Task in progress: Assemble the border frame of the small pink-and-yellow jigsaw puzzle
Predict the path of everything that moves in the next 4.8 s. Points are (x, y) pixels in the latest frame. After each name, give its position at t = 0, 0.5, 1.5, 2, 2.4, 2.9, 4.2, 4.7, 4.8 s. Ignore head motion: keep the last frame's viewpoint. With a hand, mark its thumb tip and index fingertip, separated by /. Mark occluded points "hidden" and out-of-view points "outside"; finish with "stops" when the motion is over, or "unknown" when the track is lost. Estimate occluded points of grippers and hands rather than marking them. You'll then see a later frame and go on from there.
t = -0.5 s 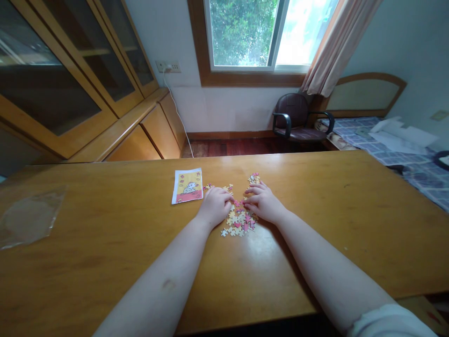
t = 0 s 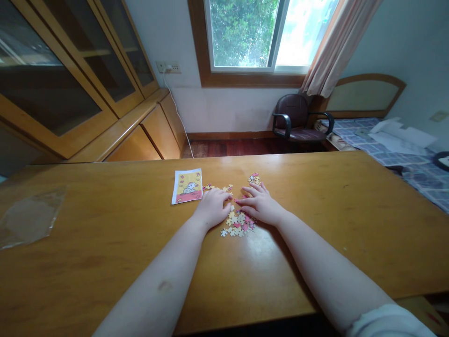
pink puzzle piece: (237, 202) (246, 194) hidden hidden hidden hidden hidden hidden hidden
left hand: (230, 204)/(232, 202) (232, 208)/(232, 207) (225, 203)/(232, 206) (223, 202)/(230, 205) (222, 203)/(229, 206) (225, 207)/(230, 214) (227, 204)/(235, 207) stops
right hand: (242, 209)/(237, 203) (249, 194)/(247, 193) (250, 199)/(244, 198) (250, 207)/(240, 213) (248, 208)/(239, 212) (250, 200)/(243, 200) (253, 209)/(244, 209) (249, 205)/(251, 206) (249, 203)/(249, 204)

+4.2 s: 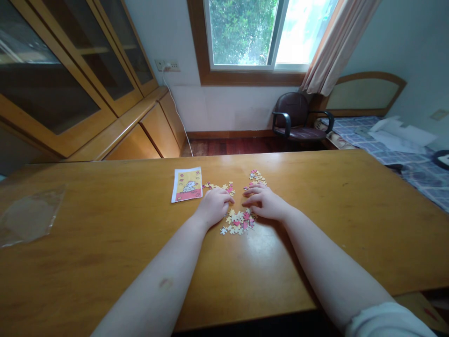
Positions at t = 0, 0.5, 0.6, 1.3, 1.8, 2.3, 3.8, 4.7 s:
left hand: (226, 202)/(234, 205) (226, 202)/(234, 205) (226, 202)/(234, 205) (232, 210)/(244, 205) (227, 202)/(236, 197) (239, 211)/(244, 195) (241, 205)/(238, 190) (235, 200)/(236, 194)
right hand: (253, 207)/(243, 207) (249, 203)/(251, 204) (248, 201)/(249, 202) (258, 213)/(252, 212) (259, 218)/(252, 215) (251, 195)/(247, 191) (242, 204)/(242, 190) (247, 215)/(245, 214)

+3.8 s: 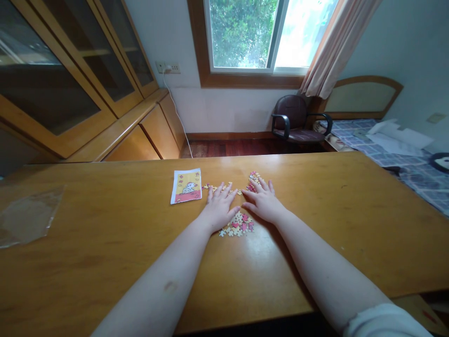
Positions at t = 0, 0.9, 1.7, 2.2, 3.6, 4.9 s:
pink puzzle piece: hidden (244, 215) (241, 207) (240, 205) (232, 200) hidden
left hand: (240, 207)/(238, 191) (234, 201)/(235, 195) (241, 210)/(243, 206) (238, 208)/(240, 205) (226, 201)/(233, 200) (224, 205)/(230, 207)
right hand: (242, 205)/(241, 192) (247, 217)/(244, 215) (244, 210)/(244, 207) (243, 210)/(246, 207) (253, 198)/(251, 200) (252, 202)/(249, 202)

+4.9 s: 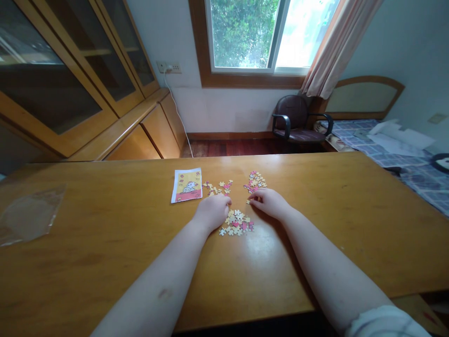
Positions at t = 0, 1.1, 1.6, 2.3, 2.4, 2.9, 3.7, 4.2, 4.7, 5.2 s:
left hand: (224, 205)/(230, 206) (228, 215)/(239, 213) (228, 204)/(235, 204) (230, 208)/(237, 201) (229, 207)/(236, 200) (231, 203)/(236, 198) (237, 210)/(243, 203) (230, 209)/(240, 209) (232, 212)/(243, 214) (232, 213)/(243, 215)
right hand: (252, 201)/(250, 202) (246, 209)/(239, 209) (248, 203)/(247, 206) (249, 213)/(245, 213) (251, 220)/(246, 215) (249, 211)/(250, 210) (255, 211)/(251, 216) (253, 214)/(254, 219) (253, 208)/(248, 211) (252, 211)/(247, 215)

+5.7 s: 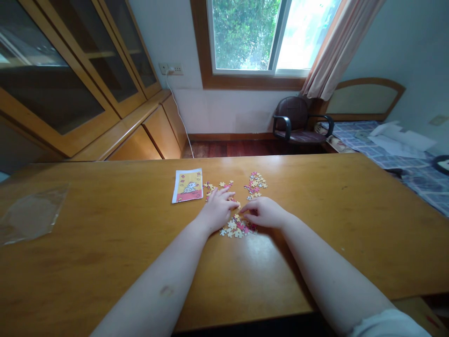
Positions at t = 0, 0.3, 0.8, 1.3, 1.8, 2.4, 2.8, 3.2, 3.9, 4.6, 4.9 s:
left hand: (230, 207)/(239, 207) (228, 205)/(235, 206) (227, 205)/(235, 204) (227, 204)/(235, 204) (228, 212)/(233, 222) (233, 212)/(243, 215) (241, 225)/(239, 224) (240, 218)/(239, 219) (228, 202)/(226, 205) (233, 211)/(239, 218) (232, 218)/(243, 227)
right hand: (246, 216)/(240, 214) (239, 223)/(237, 215) (238, 223)/(239, 218) (241, 221)/(245, 217) (252, 199)/(252, 199) (247, 206)/(244, 207) (248, 205)/(246, 207) (246, 218)/(243, 219) (249, 203)/(251, 207) (255, 221)/(249, 219) (255, 214)/(253, 211)

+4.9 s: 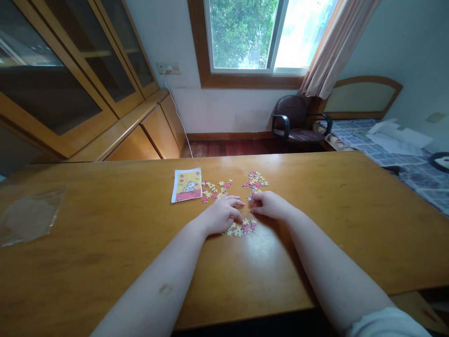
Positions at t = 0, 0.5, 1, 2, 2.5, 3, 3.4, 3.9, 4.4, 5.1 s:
pile of puzzle pieces: (256, 181) (256, 181) (256, 181) (256, 181) (256, 181) (249, 175) (244, 174) (249, 175) stops
yellow puzzle piece: (245, 222) (245, 218) (240, 206) hidden hidden hidden hidden hidden hidden hidden
pink and yellow puzzle piece: hidden hidden hidden (253, 227) (253, 227) (253, 227) (253, 227) (254, 227) (254, 227) (247, 216)
left hand: (231, 217)/(243, 226) (231, 216)/(243, 223) (232, 212)/(243, 213) (230, 205)/(236, 206) (231, 205)/(237, 206) (231, 205)/(237, 206) (231, 205)/(237, 206) (233, 206)/(240, 207) stops
right hand: (254, 213)/(252, 210) (257, 217)/(251, 215) (248, 209)/(243, 207) (258, 190)/(256, 188) (248, 193)/(264, 175) (241, 184)/(248, 167) (241, 179)/(245, 164) (257, 236)/(246, 227) (257, 232)/(255, 228) (251, 217)/(248, 218)

